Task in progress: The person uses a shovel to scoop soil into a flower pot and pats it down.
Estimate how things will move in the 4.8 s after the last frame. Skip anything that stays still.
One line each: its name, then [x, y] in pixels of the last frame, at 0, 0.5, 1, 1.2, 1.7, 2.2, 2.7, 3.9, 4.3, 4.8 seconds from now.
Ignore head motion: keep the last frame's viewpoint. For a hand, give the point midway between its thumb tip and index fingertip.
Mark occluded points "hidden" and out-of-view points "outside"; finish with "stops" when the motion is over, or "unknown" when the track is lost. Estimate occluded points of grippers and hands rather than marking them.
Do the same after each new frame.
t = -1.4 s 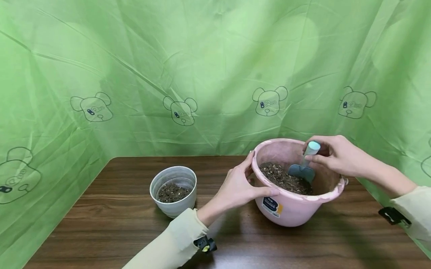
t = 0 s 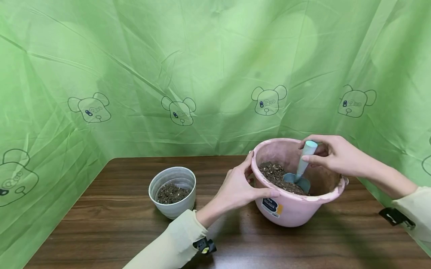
light blue garden shovel: [300, 170] [301, 168] [301, 168] [302, 167] [300, 167] [299, 167] [304, 165] [312, 156] [313, 155] [313, 152]
right hand: [302, 154] [304, 151] [307, 148] [306, 149] [307, 149] [306, 149] [315, 149] [332, 143] [334, 143] [335, 141]

